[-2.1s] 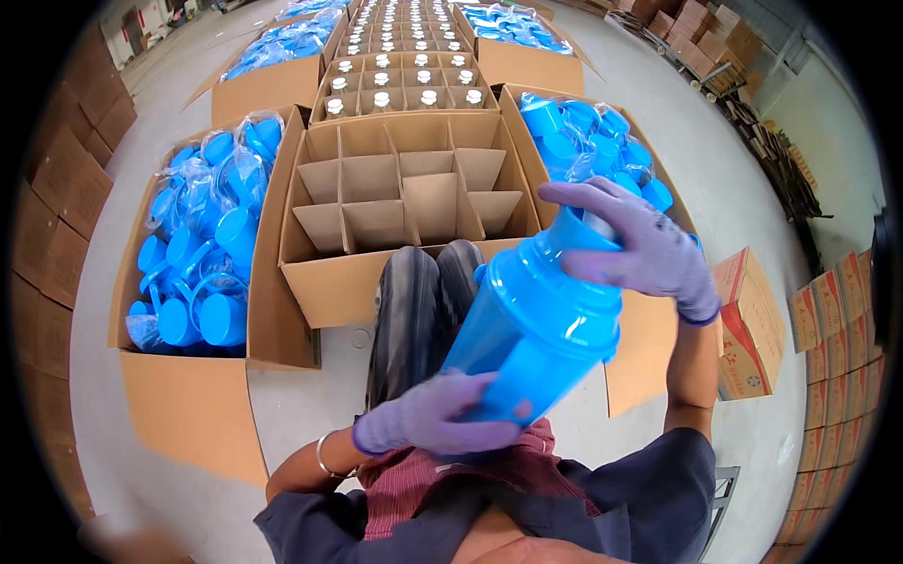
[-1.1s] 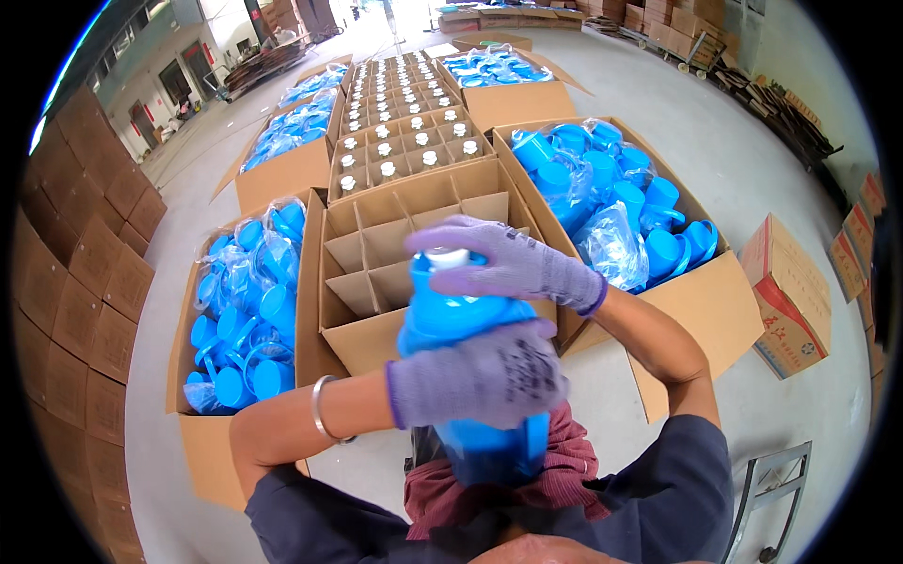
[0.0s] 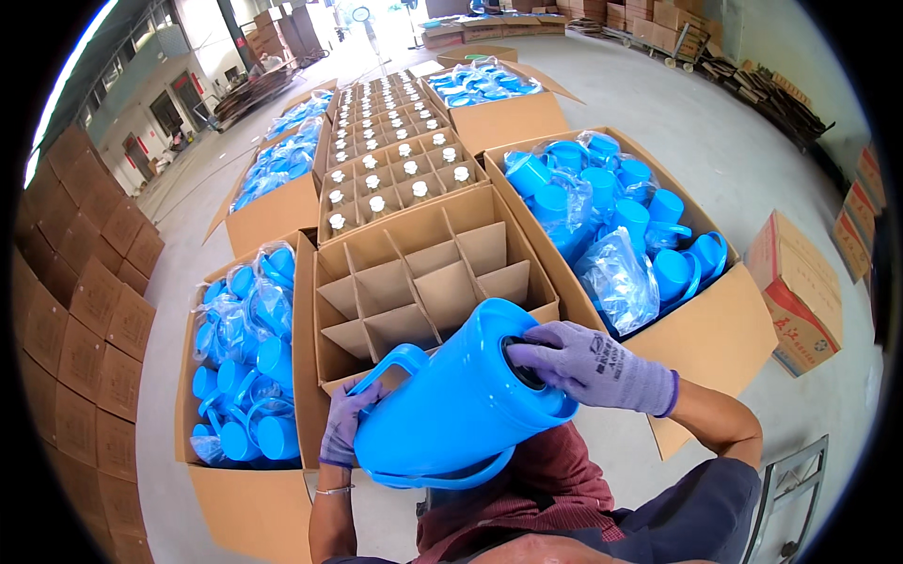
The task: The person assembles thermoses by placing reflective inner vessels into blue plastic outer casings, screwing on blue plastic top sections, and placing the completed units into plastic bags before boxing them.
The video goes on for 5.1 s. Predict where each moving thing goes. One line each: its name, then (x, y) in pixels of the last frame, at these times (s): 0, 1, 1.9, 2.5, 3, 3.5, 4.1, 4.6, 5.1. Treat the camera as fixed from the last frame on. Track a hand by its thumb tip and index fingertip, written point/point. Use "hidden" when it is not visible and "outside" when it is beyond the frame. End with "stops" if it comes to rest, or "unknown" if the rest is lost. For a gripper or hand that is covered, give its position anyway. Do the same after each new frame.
assembled blue thermos: (459, 402) (494, 410) (451, 415) (443, 421) (442, 393) (644, 248) (585, 227) (618, 227) (612, 210)
clear plastic bag: (618, 279) (618, 279) (513, 270) (430, 344) (420, 365) (616, 233) (565, 205) (592, 244) (598, 224)
left hand: (377, 383)/(384, 387) (400, 430)/(389, 433) (402, 319)/(411, 315) (393, 480)/(402, 461) (417, 442)/(427, 426) (603, 279)/(615, 275) (584, 285)/(577, 259) (622, 311)/(627, 279) (674, 264)/(674, 247)
right hand: (537, 387)/(515, 365) (555, 358)/(554, 338) (444, 288)/(443, 289) (490, 420)/(477, 360) (573, 469)/(582, 453) (681, 329)/(697, 328) (709, 253)/(689, 244) (635, 233)/(637, 216) (613, 162)/(631, 127)

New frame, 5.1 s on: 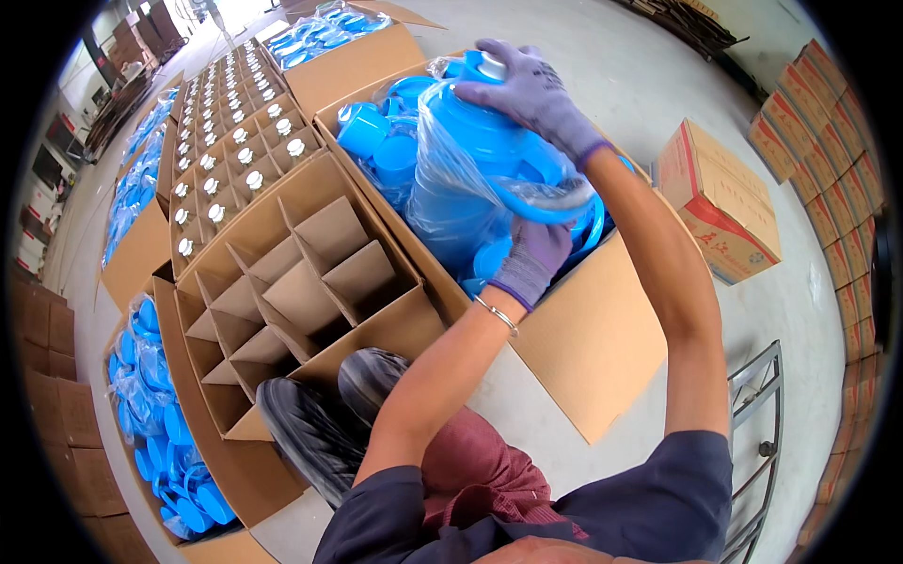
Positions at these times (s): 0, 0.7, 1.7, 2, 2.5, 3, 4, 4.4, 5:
assembled blue thermos: (477, 162) (449, 211) (431, 219) stops
clear plastic bag: (454, 190) (436, 221) (418, 235) (418, 235) hidden hidden hidden hidden hidden
cardboard box with empty dividers: (296, 296) (296, 296) (296, 296) (273, 307) (189, 356) (33, 307) (377, 164) (464, 169) (513, 175)
left hand: (574, 218)/(571, 196) (507, 260)/(511, 220) (268, 409)/(242, 392) (268, 425)/(256, 419) (177, 465)/(159, 466) unknown
right hand: (465, 101)/(493, 48) (452, 207)/(437, 179) (316, 301)/(309, 258) (405, 333)/(393, 298) (383, 249)/(372, 205) unknown

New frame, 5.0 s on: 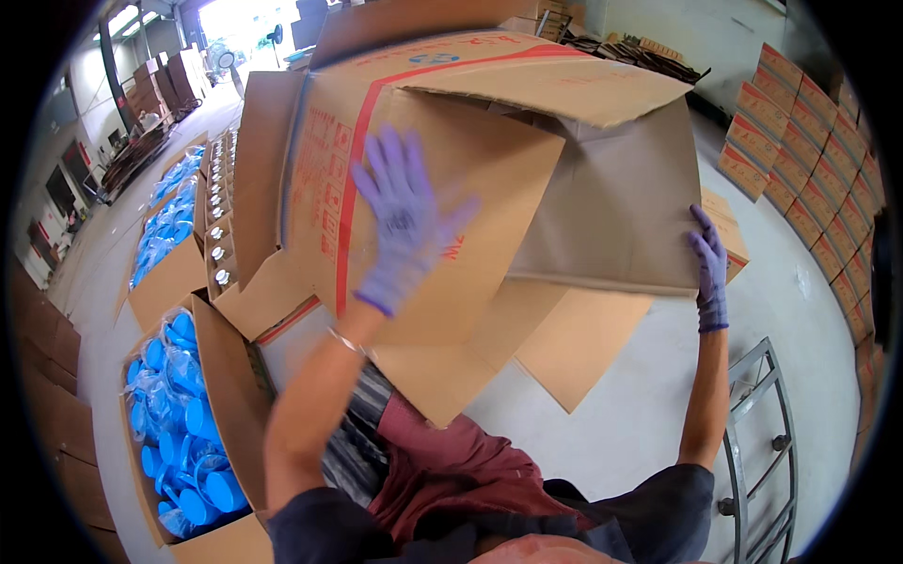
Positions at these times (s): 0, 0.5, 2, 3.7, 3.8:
cardboard box with empty dividers: (466, 204) (455, 181) (455, 224) (586, 159) (586, 159)
left hand: (474, 207)/(411, 139) (482, 303)/(478, 254) (413, 306)/(404, 276) (236, 431)/(206, 408) (236, 433)/(207, 411)
right hand: (689, 235)/(689, 207) (700, 237)/(703, 212) (604, 223)/(572, 219) (367, 428)/(368, 414) (383, 431)/(385, 419)

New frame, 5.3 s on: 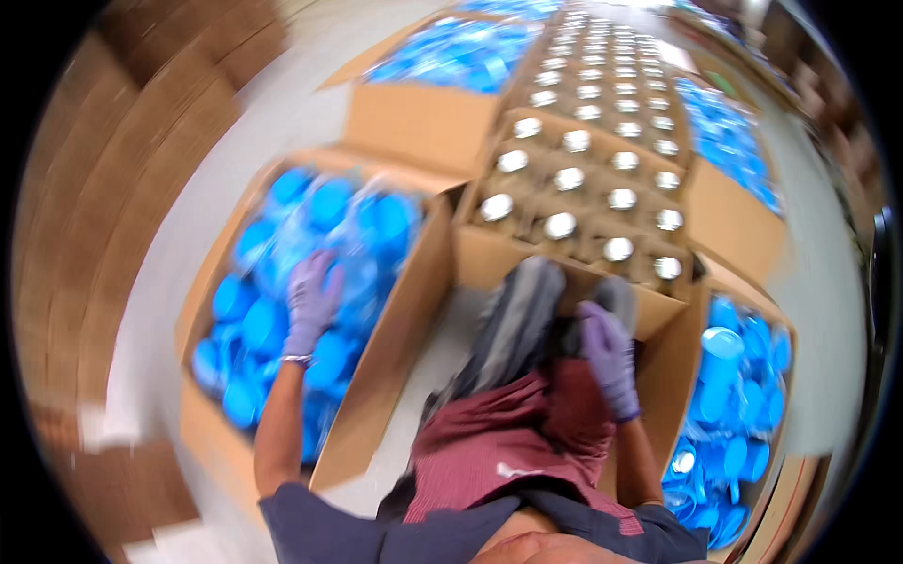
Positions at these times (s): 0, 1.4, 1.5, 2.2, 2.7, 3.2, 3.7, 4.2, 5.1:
blue thermos outer casing: (339, 289) (607, 296) (605, 323) (585, 328) (586, 353) (578, 351) (571, 344) (567, 343) (562, 340)
clear plastic bag: (339, 275) (580, 262) (598, 282) (588, 342) (595, 376) (593, 376) (572, 365) (564, 360) (561, 357)
blue thermos top section: hidden (625, 125) (649, 176) (600, 246) (604, 263) (591, 258) (590, 255) (589, 251) (584, 247)
blue thermos cup lid: hidden hidden (651, 131) (616, 204) (605, 189) (729, 466) stops
left hand: (328, 282)/(317, 265) (573, 70)/(561, 52) (610, 123)/(602, 102) (526, 137)/(570, 206) (569, 168)/(568, 142) (575, 207)/(587, 200) (559, 198)/(564, 203) (550, 206)/(565, 204) (533, 190)/(551, 190)
right hand: (579, 322)/(575, 308) (739, 463)/(758, 469) (736, 424)/(753, 422) (610, 429)/(605, 404) (637, 195)/(640, 178) (674, 459)/(699, 456) (605, 223)/(603, 202) (603, 228)/(609, 206) (617, 223)/(628, 205)

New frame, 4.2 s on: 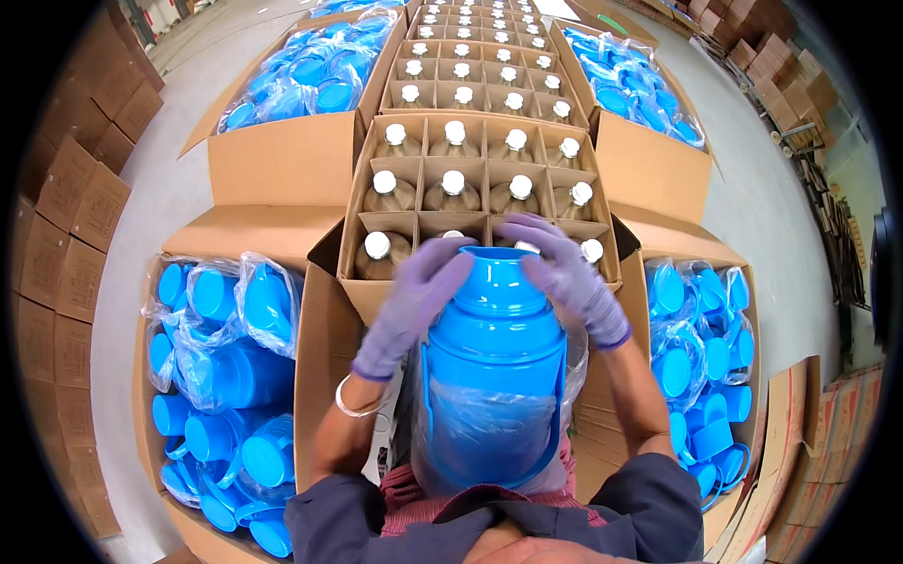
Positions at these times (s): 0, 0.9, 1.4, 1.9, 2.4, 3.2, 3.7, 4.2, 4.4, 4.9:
blue thermos outer casing: (491, 416) (484, 417) (469, 402) (438, 413) (469, 373) stops
clear plastic bag: (491, 437) (487, 437) (470, 427) (458, 430) (481, 410) stops
blue thermos top section: (497, 299) (489, 298) (459, 277) (417, 275) (350, 217) (366, 204) (410, 77) (478, 118) (490, 131) (507, 131)
reflective inner vessel with white cap: (453, 241) (453, 241) (453, 241) (453, 241) (439, 254) (505, 144) (483, 153) (471, 173) (482, 179) (496, 176)
left hand: (437, 255)/(458, 243) (410, 247)/(436, 232) (465, 252)/(443, 195) (412, 250)/(385, 210) (360, 233)/(315, 165) (319, 203)/(322, 218) (355, 86)/(342, 61) (487, 137)/(440, 52) (493, 161)/(454, 59) (509, 161)/(465, 72)
right hand: (510, 263)/(515, 225) (527, 248)/(539, 214) (481, 236)/(470, 199) (442, 219)/(439, 206) (403, 210)/(390, 195) (490, 94)/(518, 54) (485, 104)/(519, 58) (574, 117)/(542, 99) (566, 134)/(533, 119) (560, 130)/(539, 105)

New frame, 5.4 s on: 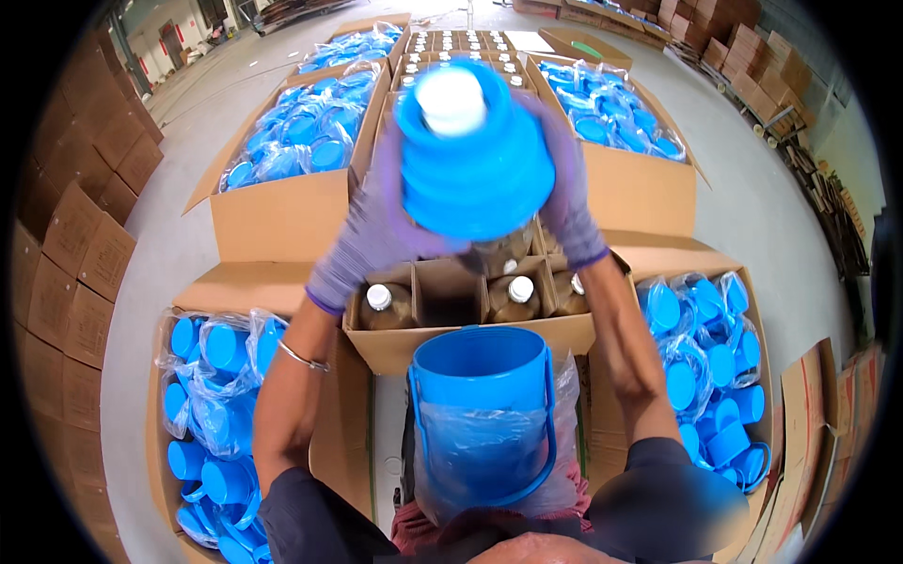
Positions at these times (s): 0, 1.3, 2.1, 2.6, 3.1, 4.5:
blue thermos outer casing: (481, 416) (483, 446) (496, 452) (518, 466) (543, 473) (551, 483)
clear plastic bag: (494, 454) (495, 467) (500, 468) (501, 502) (516, 527) (518, 532)
blue thermos top section: (470, 152) (480, 327) (497, 343) (568, 384) (638, 438) (628, 466)
reflective inner vessel with white cap: (483, 197) (480, 350) (492, 361) (563, 379) (630, 442) (625, 463)
left hand: (465, 246)/(402, 102) (432, 350)/(436, 307) (472, 339)/(451, 327) (484, 385)/(501, 365) (530, 542)/(559, 520) (540, 530)/(544, 504)
right hand: (520, 130)/(513, 94) (535, 326)/(517, 318) (520, 290)/(464, 281) (618, 370)/(598, 289) (696, 429)/(695, 314) (676, 433)/(651, 374)

